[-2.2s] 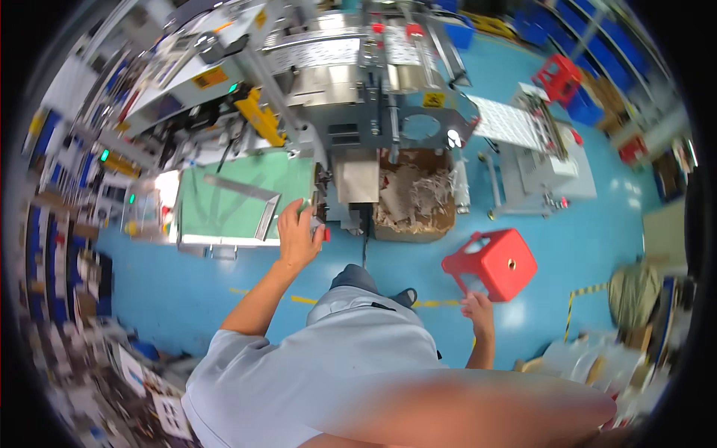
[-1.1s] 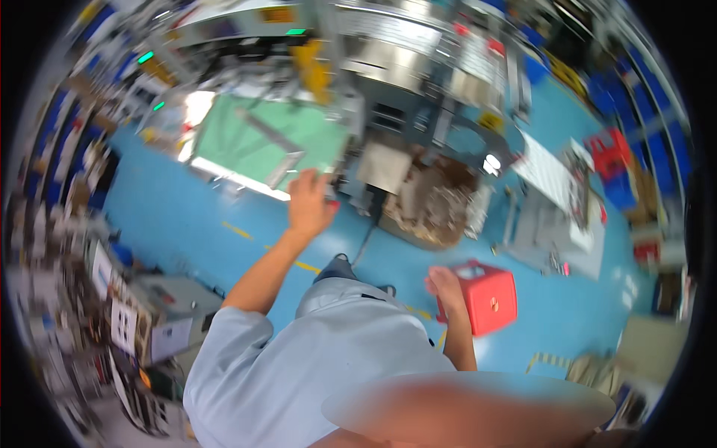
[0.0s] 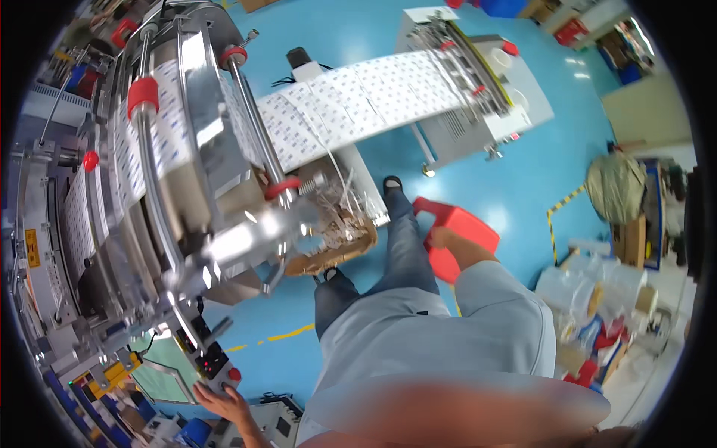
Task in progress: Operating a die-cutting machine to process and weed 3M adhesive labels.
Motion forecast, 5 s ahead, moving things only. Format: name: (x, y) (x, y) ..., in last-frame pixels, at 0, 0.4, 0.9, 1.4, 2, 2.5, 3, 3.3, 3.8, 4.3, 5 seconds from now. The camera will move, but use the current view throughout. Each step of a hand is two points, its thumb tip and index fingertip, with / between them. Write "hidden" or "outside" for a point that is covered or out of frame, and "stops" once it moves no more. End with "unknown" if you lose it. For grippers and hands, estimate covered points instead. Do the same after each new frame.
red plastic stool: (457, 239) (457, 224) (454, 211) stops
die-cut 3M sheet with rectangular windows: hidden hidden hidden hidden hidden hidden hidden hidden (467, 79) (463, 80) (515, 43)
thin white adhesive waste strip: (334, 168) (334, 168) (334, 168) (329, 164) (326, 164) (320, 167) (321, 176) (289, 203) (300, 199) (309, 192) (311, 194)
left hand: (225, 376)/(198, 374) (223, 387)/(202, 385) (335, 238)/(314, 240) (333, 166)/(334, 166) (304, 189)/(312, 191) (284, 196)/(292, 201) (283, 204)/(289, 206) (261, 226)/(269, 232) (271, 221)/(280, 223) (280, 215)/(286, 216) (283, 214)/(286, 213)
right hand: (435, 236)/(441, 233) (429, 207)/(430, 205) (429, 173)/(428, 172) (388, 148)/(379, 131) (367, 173)/(358, 160) (362, 169)/(359, 160) (362, 181)/(353, 169) (480, 130)/(474, 120) (477, 83)/(482, 87) (472, 92)/(477, 94) (539, 63)/(536, 61)

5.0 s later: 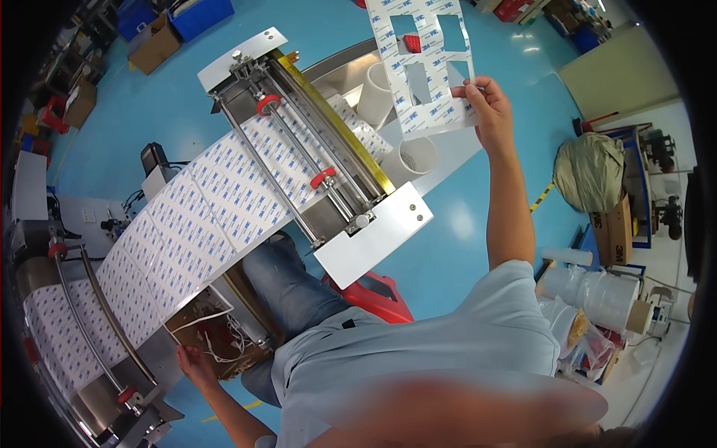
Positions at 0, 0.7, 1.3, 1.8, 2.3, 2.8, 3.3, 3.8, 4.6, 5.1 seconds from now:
die-cut 3M sheet with rectangular windows: (422, 62) (400, 73) (220, 269) (199, 320) (207, 336) (204, 325) (203, 322) (211, 335) (220, 334) (216, 316)
thin white adhesive waste strip: (199, 319) (195, 327) (177, 337) (177, 337) (177, 337) (177, 337) (177, 337) (177, 337) (177, 337) hidden
small white rectangular cutout: hidden hidden hidden hidden hidden hidden hidden (225, 376) (189, 341) (173, 359)
left hand: (178, 348)/(181, 346) (177, 359)/(182, 353) (159, 351)/(167, 298) (156, 344)/(165, 316) (154, 358)/(173, 337) (173, 357)/(178, 332) (194, 357)/(195, 343) (210, 372)/(204, 351) (182, 356)/(188, 335) (179, 364)/(185, 364)
right hand: (467, 86)/(461, 85) (468, 103)/(460, 98) (295, 265)/(289, 260) (249, 300)/(246, 298) (242, 330)/(225, 307) (228, 328)/(215, 305) (228, 329)/(215, 306) (231, 338)/(208, 334) (236, 338)/(214, 320) (239, 323)/(225, 300)

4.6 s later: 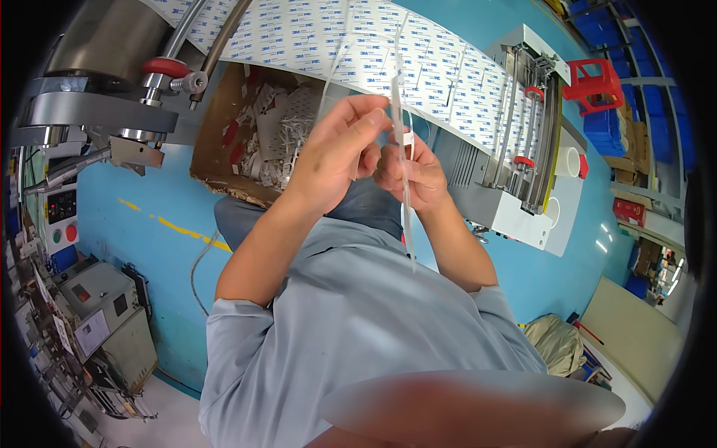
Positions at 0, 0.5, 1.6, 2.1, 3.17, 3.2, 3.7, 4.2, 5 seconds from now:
die-cut 3M sheet with rectangular windows: (402, 146) (402, 131) (548, 166) hidden hidden hidden hidden hidden hidden
thin white adhesive waste strip: (326, 92) hidden (348, 123) (348, 122) (274, 104) (273, 105) (302, 99) (305, 99) (301, 91)
small white rectangular cutout: (397, 114) (280, 104) hidden hidden hidden hidden hidden hidden hidden
left hand: (374, 112)/(386, 109) (282, 114)/(283, 123) (325, 127)/(315, 111) (309, 109)/(319, 123) (233, 86)/(243, 95) (234, 86)/(244, 96) (274, 98)/(271, 98) outside (317, 5)/(309, 0)
right hand: (404, 164)/(384, 129) (427, 158)/(433, 133) (548, 171)/(549, 167) (568, 221)/(562, 197) (343, 129)/(332, 128) (334, 139)/(322, 140) (296, 96)/(286, 99) (295, 110)/(287, 116) (280, 120)/(277, 126)

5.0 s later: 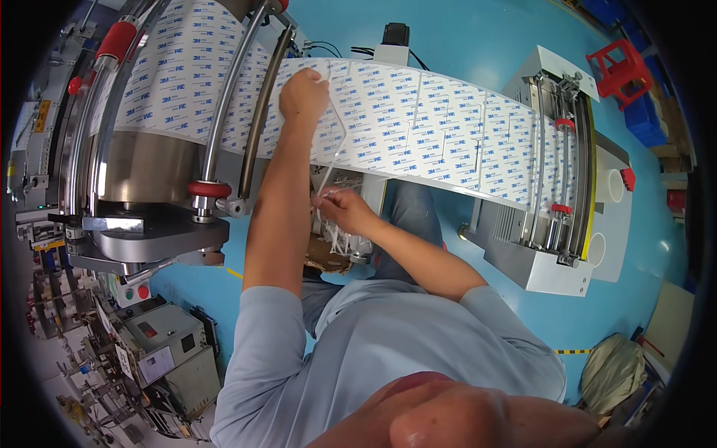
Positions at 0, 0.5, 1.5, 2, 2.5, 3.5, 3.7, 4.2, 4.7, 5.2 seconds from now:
thin white adhesive waste strip: (330, 170) (355, 180) (347, 199) (351, 188) (350, 200) (347, 203) (344, 202) (304, 183) (287, 182) (297, 188)
left hand: (324, 84)/(316, 79) (353, 126)/(344, 111) (327, 237)/(325, 217) (173, 270)/(160, 276) (144, 286)/(136, 295) (123, 303)/(110, 304) (122, 303)/(111, 302) (122, 288)/(111, 287) (125, 284)/(114, 281) (127, 283)/(116, 280)
right hand: (315, 203)/(314, 207) (310, 212)/(308, 209) (335, 223)/(333, 226) (346, 211)/(345, 218) (339, 213)/(337, 219) (329, 214)/(332, 223) (325, 213)/(328, 223) (269, 206)/(272, 212) (244, 211)/(251, 214) (260, 214)/(262, 216)

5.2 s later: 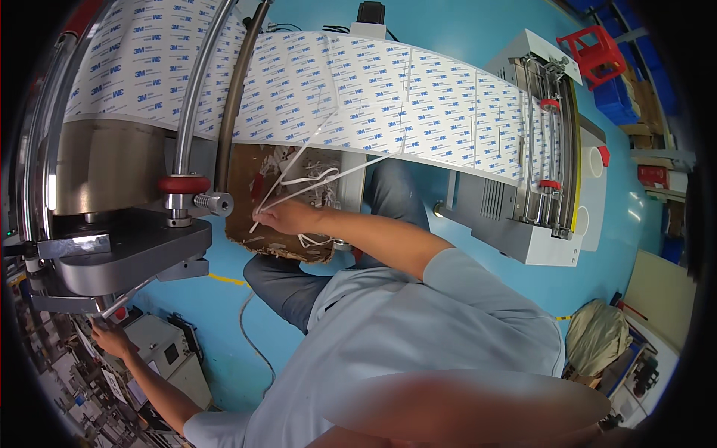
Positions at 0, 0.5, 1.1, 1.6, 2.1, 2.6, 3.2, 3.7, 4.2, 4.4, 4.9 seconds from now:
thin white adhesive waste strip: (300, 181) (287, 179) (286, 181) (320, 190) (302, 196) (291, 186) (308, 182) (307, 184) (308, 184) (305, 187) (304, 198)
left hand: (103, 319)/(90, 318) (107, 317)/(93, 318) (388, 123)/(393, 108) (326, 138)/(324, 137) (292, 119)/(280, 101) (317, 52)/(296, 29) (317, 49)/(312, 46) (311, 47)/(311, 47) (317, 46)/(317, 47) (304, 58)/(295, 56) (290, 98)/(278, 87)
right hand: (259, 215)/(259, 217) (249, 212)/(249, 212) (277, 230)/(270, 216) (277, 223)/(278, 221) (284, 227)/(286, 228) (290, 212)/(291, 212) (290, 215)/(296, 217) (289, 217)/(296, 220) (291, 217)/(295, 218) (291, 220)/(293, 220) (294, 242)/(293, 242)

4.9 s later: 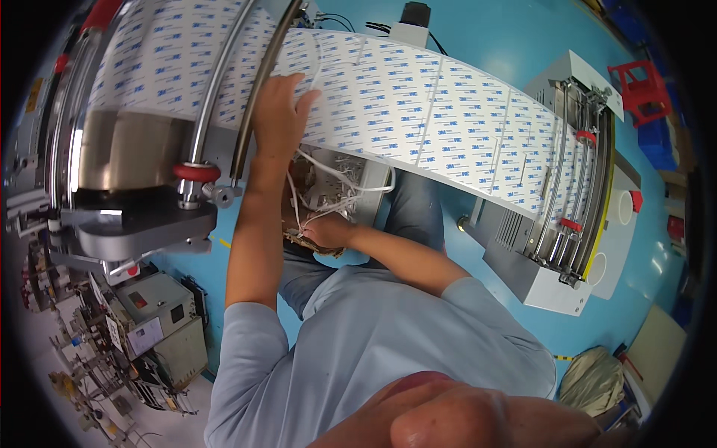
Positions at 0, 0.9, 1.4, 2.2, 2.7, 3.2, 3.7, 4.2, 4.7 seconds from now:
thin white adhesive waste strip: (323, 193) (334, 172) (328, 182) (327, 191) (316, 186) (322, 183) (327, 197) (340, 217) (358, 184)
left hand: (314, 95)/(304, 82) (143, 270)/(132, 276) (181, 252)/(167, 249) (299, 227)/(301, 216) (271, 212)/(278, 221) (267, 210)/(274, 213) (266, 207)/(270, 198) (273, 212)/(273, 202) (275, 213)/(268, 198)
right hand: (305, 234)/(305, 234) (317, 237)/(317, 235) (310, 242)/(312, 242) (316, 243)/(314, 240) (304, 235)/(305, 233) (308, 244)/(310, 237) (361, 253)/(363, 233) (396, 257)/(402, 240) (461, 328)/(457, 300)

